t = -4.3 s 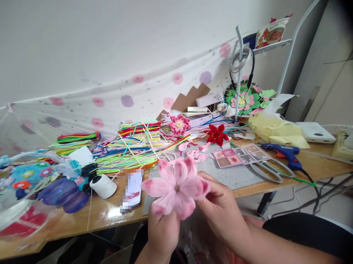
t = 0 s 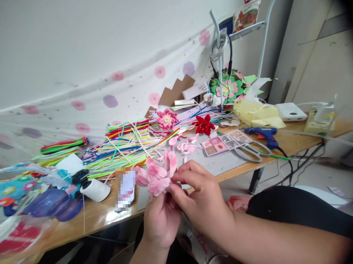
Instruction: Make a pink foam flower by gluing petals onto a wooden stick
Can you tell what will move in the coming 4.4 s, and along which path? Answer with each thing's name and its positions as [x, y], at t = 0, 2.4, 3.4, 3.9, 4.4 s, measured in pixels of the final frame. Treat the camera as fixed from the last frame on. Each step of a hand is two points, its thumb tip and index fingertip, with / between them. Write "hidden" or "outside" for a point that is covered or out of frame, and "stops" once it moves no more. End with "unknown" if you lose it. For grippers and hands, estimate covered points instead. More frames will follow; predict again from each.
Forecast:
round green leaf with stem: hidden hidden [91, 126] [116, 114] [138, 129]

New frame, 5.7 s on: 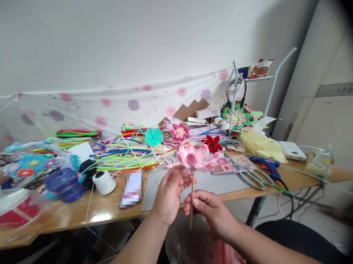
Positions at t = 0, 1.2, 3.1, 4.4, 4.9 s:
pink flower on wooden stick: [196, 161] hidden [164, 176] [179, 171] [179, 171]
blue hot glue gun: [269, 165] [269, 165] [269, 165] [269, 164] [287, 158]
left hand: [177, 167]/[182, 168] [130, 137]/[130, 139] [170, 181]/[169, 187] [182, 179]/[184, 187] [178, 181]/[188, 178]

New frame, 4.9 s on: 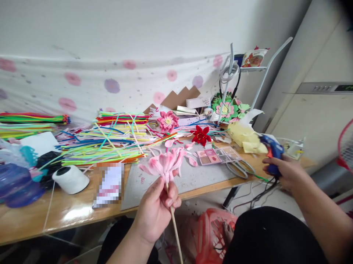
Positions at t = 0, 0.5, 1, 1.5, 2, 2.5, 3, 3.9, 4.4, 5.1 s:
pink flower on wooden stick: [165, 166] [167, 165] [171, 167] [169, 166] [153, 165] [149, 164] [149, 165] [155, 164] [167, 166] [169, 171]
blue hot glue gun: [272, 150] [229, 185] [220, 193] [217, 195] [242, 164] [248, 159] [253, 156] stops
left hand: [164, 177]/[176, 174] [167, 176]/[175, 174] [172, 177]/[178, 177] [169, 176]/[175, 173] [156, 173]/[161, 171] [149, 170]/[154, 169] [150, 174]/[153, 173] [157, 172]/[162, 170] [170, 173]/[173, 170] [172, 177]/[173, 176]
right hand: [264, 158]/[269, 158] [220, 198]/[218, 191] [206, 199]/[218, 207] [205, 201]/[215, 208] [233, 171]/[235, 171] unknown

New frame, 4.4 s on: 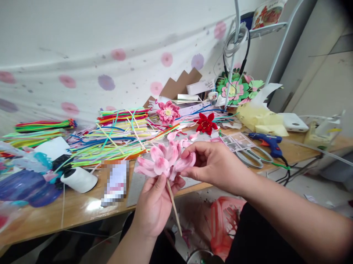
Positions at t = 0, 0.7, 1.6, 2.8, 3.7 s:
pink flower on wooden stick: [162, 164] [161, 171] [155, 177] [159, 171] [158, 170]
pink petal: [185, 161] [180, 160] [178, 168] [180, 174] [176, 163]
left hand: [166, 172]/[169, 168] [167, 177]/[168, 175] [166, 179]/[162, 176] [165, 179]/[159, 168] [164, 179]/[163, 167]
right hand: [181, 174]/[183, 164] [176, 174]/[178, 152] [165, 177]/[179, 177] [170, 180]/[165, 183] [169, 178]/[167, 189]

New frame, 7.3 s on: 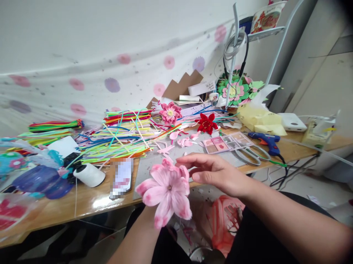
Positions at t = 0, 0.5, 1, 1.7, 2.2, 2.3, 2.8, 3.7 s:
pink flower on wooden stick: hidden [168, 171] [175, 155] [157, 154] [158, 157] [156, 157] [154, 155] [156, 152]
pink petal: hidden hidden hidden hidden [185, 144] [185, 144] [189, 156] [173, 148]
right hand: [192, 179]/[178, 163] [183, 185]/[178, 157] [179, 170]/[178, 167] [197, 150]/[193, 150] [187, 146]/[187, 144] [187, 147]/[186, 145] [192, 143]/[194, 143] [170, 154]/[172, 148]

